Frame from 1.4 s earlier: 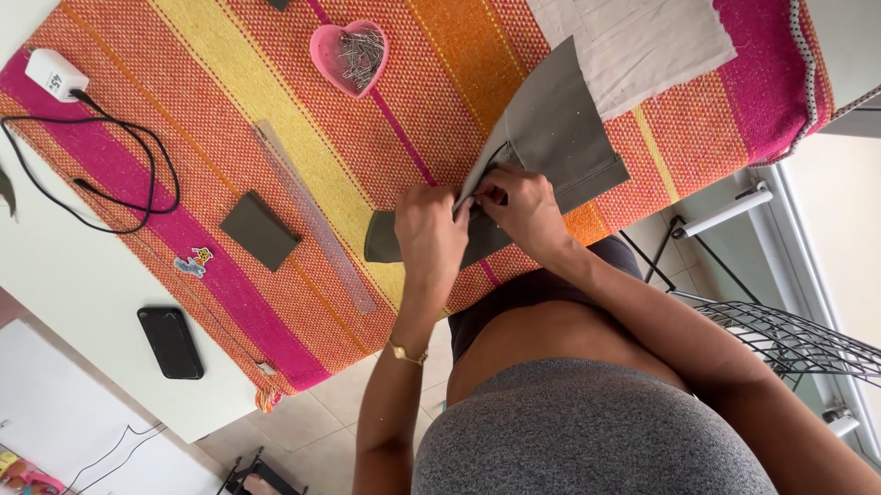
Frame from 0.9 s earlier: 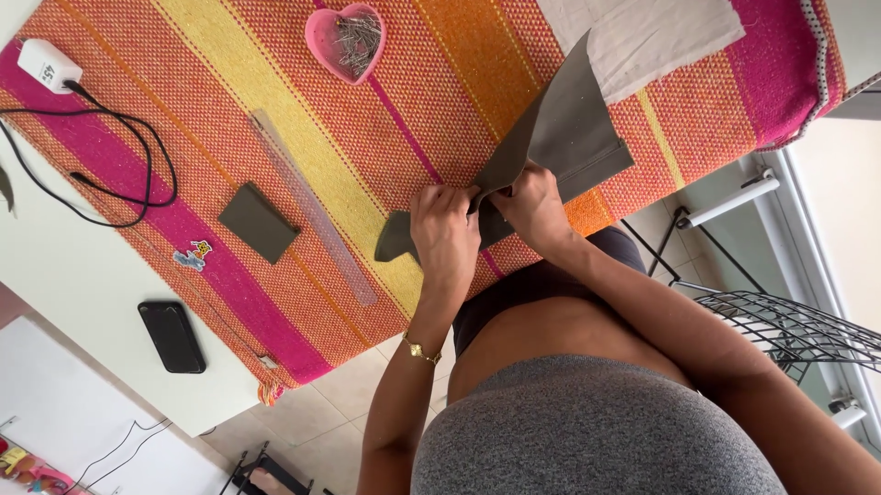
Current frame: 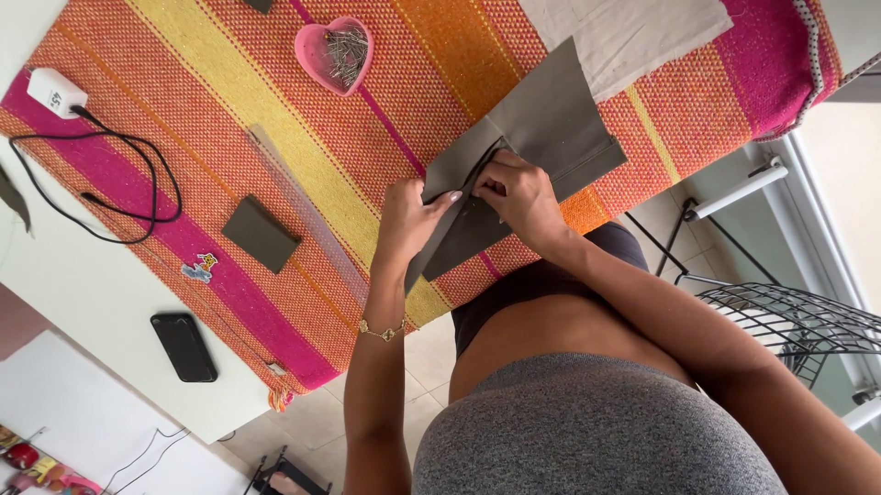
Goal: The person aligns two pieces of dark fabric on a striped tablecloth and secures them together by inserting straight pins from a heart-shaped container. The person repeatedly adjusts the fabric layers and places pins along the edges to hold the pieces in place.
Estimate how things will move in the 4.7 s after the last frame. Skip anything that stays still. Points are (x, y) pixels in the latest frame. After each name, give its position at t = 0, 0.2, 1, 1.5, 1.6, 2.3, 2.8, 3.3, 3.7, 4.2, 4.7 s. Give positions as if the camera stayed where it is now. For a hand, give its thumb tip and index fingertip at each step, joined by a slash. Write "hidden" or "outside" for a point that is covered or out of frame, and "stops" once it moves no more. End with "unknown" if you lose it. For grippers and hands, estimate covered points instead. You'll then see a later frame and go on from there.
dark olive fabric panel with pinned pocket: (507, 168) (507, 171) (498, 163) (489, 166) (489, 166) (489, 166) (489, 166) (489, 166) (493, 161) (595, 234) (485, 171)
left hand: (453, 199)/(422, 208) (457, 201)/(430, 214) (433, 172)/(415, 160) (488, 210)/(471, 170) (489, 207)/(472, 167) (529, 213)/(489, 167) (489, 206)/(468, 168) (402, 294)/(370, 289) (491, 243)/(468, 226) (418, 397)/(331, 372) (384, 196)/(334, 167)
right hand: (476, 190)/(479, 185) (478, 191)/(481, 186) (471, 192)/(477, 181) (487, 187)/(470, 160) (484, 193)/(469, 156) (428, 140)/(439, 124) (477, 180)/(458, 153) (483, 108)/(463, 77) (456, 129)/(447, 120) (585, 111)/(589, 91) (568, 149)/(572, 137)

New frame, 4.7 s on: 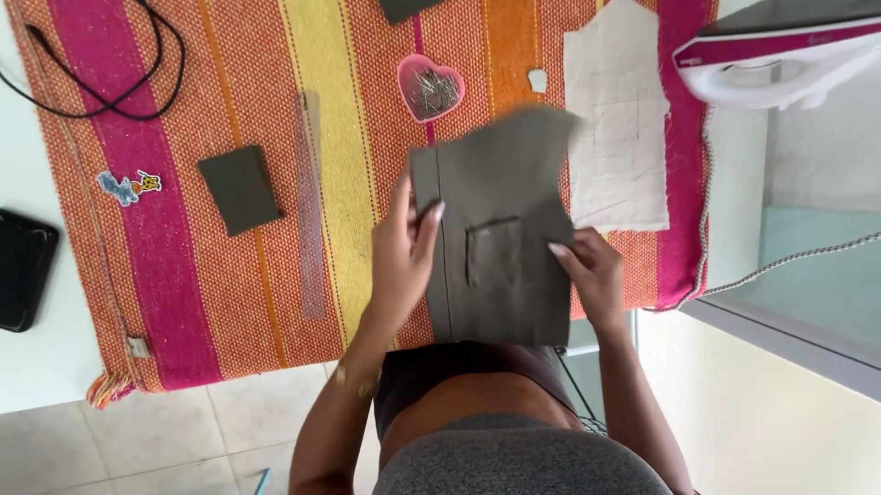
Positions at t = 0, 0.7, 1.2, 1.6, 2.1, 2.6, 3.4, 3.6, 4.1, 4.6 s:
dark olive fabric panel with pinned pocket: (493, 234) (486, 211) (489, 224) stops
left hand: (431, 209)/(402, 161) (491, 263)/(484, 204) (430, 240)/(384, 201) (480, 243)/(488, 206) (518, 249)/(514, 204) (369, 273)/(343, 231) (310, 252)/(273, 248) (328, 218)/(317, 219) (404, 326)/(383, 317) (382, 305)/(365, 286)
right hand: (557, 248)/(562, 242) (496, 261)/(499, 210) (570, 211)/(588, 178) (534, 211)/(549, 169) (525, 224)/(547, 195) (578, 235)/(582, 213) (628, 280)/(642, 272) (591, 322)/(602, 325) (603, 215)/(618, 215) (576, 250)/(576, 236)

